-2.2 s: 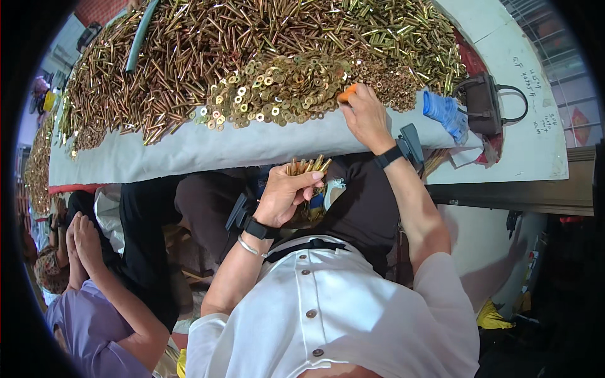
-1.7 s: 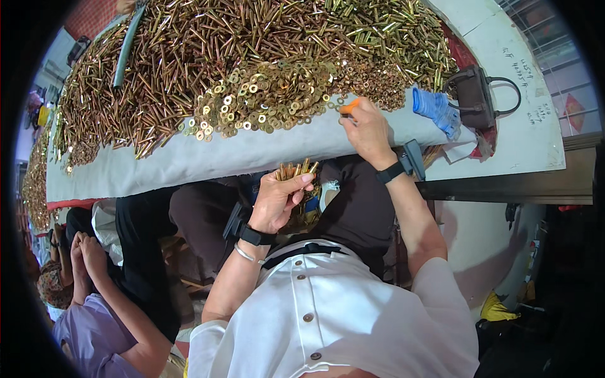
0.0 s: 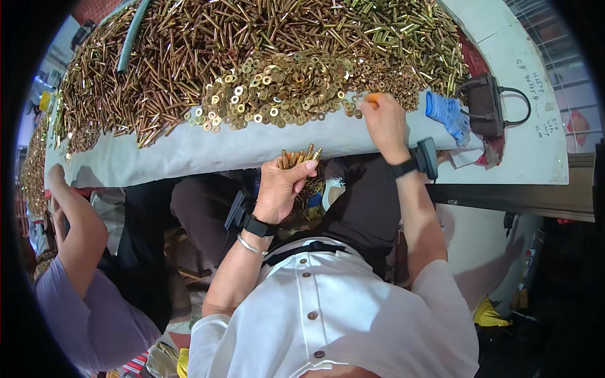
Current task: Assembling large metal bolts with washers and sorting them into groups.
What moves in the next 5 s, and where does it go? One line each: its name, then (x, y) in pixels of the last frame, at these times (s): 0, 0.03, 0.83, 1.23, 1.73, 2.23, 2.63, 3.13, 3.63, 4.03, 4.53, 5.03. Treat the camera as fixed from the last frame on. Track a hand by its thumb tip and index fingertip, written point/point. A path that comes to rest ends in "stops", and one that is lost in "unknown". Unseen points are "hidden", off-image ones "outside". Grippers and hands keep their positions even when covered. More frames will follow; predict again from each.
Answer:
bunch of brass-colored bolts: (298, 159) (297, 158) (302, 168) (302, 171) (299, 170) (289, 166) (292, 167) (300, 173) (297, 169) stops
small brass hex nut: hidden hidden (327, 160) (329, 168) (325, 162) (313, 158) (316, 158) hidden hidden hidden hidden hidden
left hand: (312, 162)/(312, 162) (312, 162)/(311, 162) (320, 174)/(316, 167) (322, 180)/(319, 173) (318, 176)/(314, 173) (308, 170)/(304, 172) (311, 172)/(306, 173) (315, 177)/(312, 179) (313, 173)/(312, 174) (318, 171)/(315, 171) (322, 173)/(320, 171) (314, 166)/(314, 167)
right hand: (356, 107)/(360, 106) (363, 98)/(370, 96) (330, 161)/(324, 153) (324, 159)/(332, 170) (347, 126)/(321, 136) (357, 139)/(333, 133) (354, 140)/(336, 129) (374, 120)/(370, 120) (360, 116)/(364, 110) (351, 127)/(352, 119) (326, 162)/(321, 157) (375, 102)/(384, 96)

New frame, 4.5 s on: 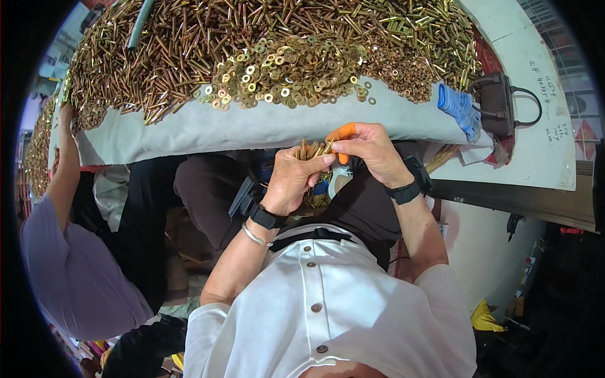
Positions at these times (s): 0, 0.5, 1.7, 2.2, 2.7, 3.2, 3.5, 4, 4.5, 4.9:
right hand: (336, 145)/(331, 140) (388, 91)/(397, 85) (339, 143)/(332, 136) (331, 141)/(339, 156) (341, 132)/(336, 145) (366, 129)/(348, 122) (364, 130)/(346, 118) (336, 151)/(329, 144) (325, 150)/(321, 148) (333, 145)/(333, 147)

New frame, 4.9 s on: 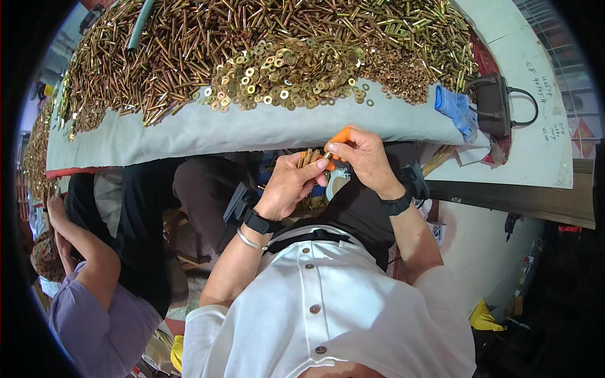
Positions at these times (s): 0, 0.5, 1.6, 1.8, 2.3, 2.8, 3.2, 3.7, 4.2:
bunch of brass-colored bolts: (310, 158) (307, 150) (305, 153) (305, 153) (312, 149) (316, 153) (311, 154) (302, 151) (292, 148)
right hand: (332, 146)/(332, 148) (371, 103)/(376, 102) (388, 99)/(397, 99) (383, 99)/(388, 99) (337, 140)/(332, 133) (334, 142)/(341, 154) (336, 140)/(336, 149) (350, 127)/(336, 116) (354, 123)/(340, 105)

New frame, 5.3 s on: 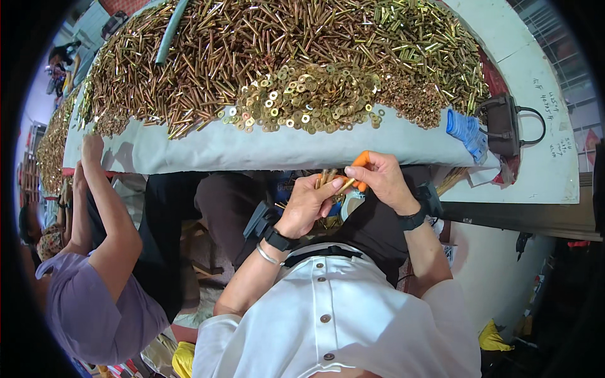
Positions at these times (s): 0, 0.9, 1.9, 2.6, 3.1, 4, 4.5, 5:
bunch of brass-colored bolts: (327, 177) (322, 173) (330, 174) (322, 172) (327, 181) (330, 172) (330, 171) (339, 180)
left hand: (339, 180)/(343, 184) (336, 176)/(343, 179) (342, 176)/(346, 181) (335, 174)/(340, 178) (342, 185)/(343, 188) (342, 172)/(344, 178) (343, 173)/(345, 178) (352, 183)/(354, 188)
right hand: (349, 173)/(348, 175) (375, 119)/(378, 122) (362, 156)/(362, 158) (360, 152)/(356, 147) (350, 173)/(350, 174) (372, 158)/(359, 158) (378, 153)/(368, 137) (357, 173)/(351, 174)

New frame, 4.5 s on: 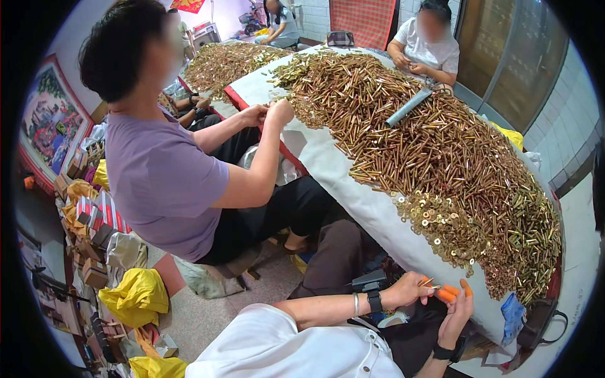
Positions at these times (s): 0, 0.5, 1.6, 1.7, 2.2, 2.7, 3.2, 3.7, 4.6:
right hand: (463, 290)/(462, 278) (441, 295)/(436, 293) (433, 289)/(431, 287) (436, 287)/(433, 289) (469, 274)/(473, 272) (476, 273)/(475, 273) (445, 287)/(445, 284) (468, 281)/(468, 279) (477, 286)/(481, 282)

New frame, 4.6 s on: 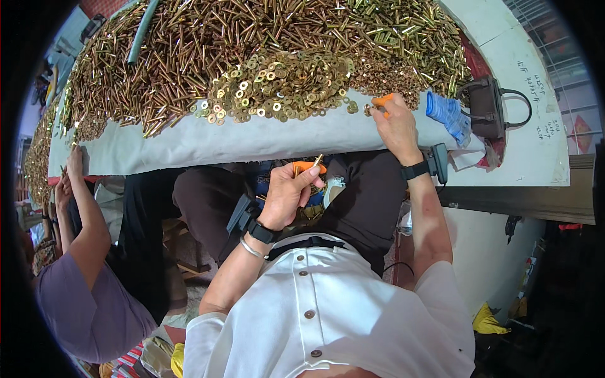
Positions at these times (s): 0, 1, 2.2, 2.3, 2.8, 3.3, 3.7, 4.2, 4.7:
bunch of brass-colored bolts: (297, 172) (297, 174) (297, 175) (298, 176) (301, 174) (305, 171) (308, 168) (312, 164) (322, 170)
brass-colored bolt sleeve: hidden hidden hidden hidden hidden hidden hidden (348, 126) (331, 150)
left hand: (316, 166)/(322, 171) (318, 171)/(321, 173) (317, 169)/(320, 173) (318, 173)/(322, 175) (323, 173)/(327, 176) (309, 155)/(314, 161) (304, 151)/(320, 158) (320, 165)/(333, 168) (331, 177)/(335, 183)
right hand: (374, 113)/(377, 105) (328, 158)/(321, 150) (351, 141)/(338, 131) (344, 146)/(335, 140) (332, 151)/(333, 153) (389, 49)/(391, 41) (383, 47)/(386, 46) (355, 125)/(347, 114) (336, 152)/(332, 134)

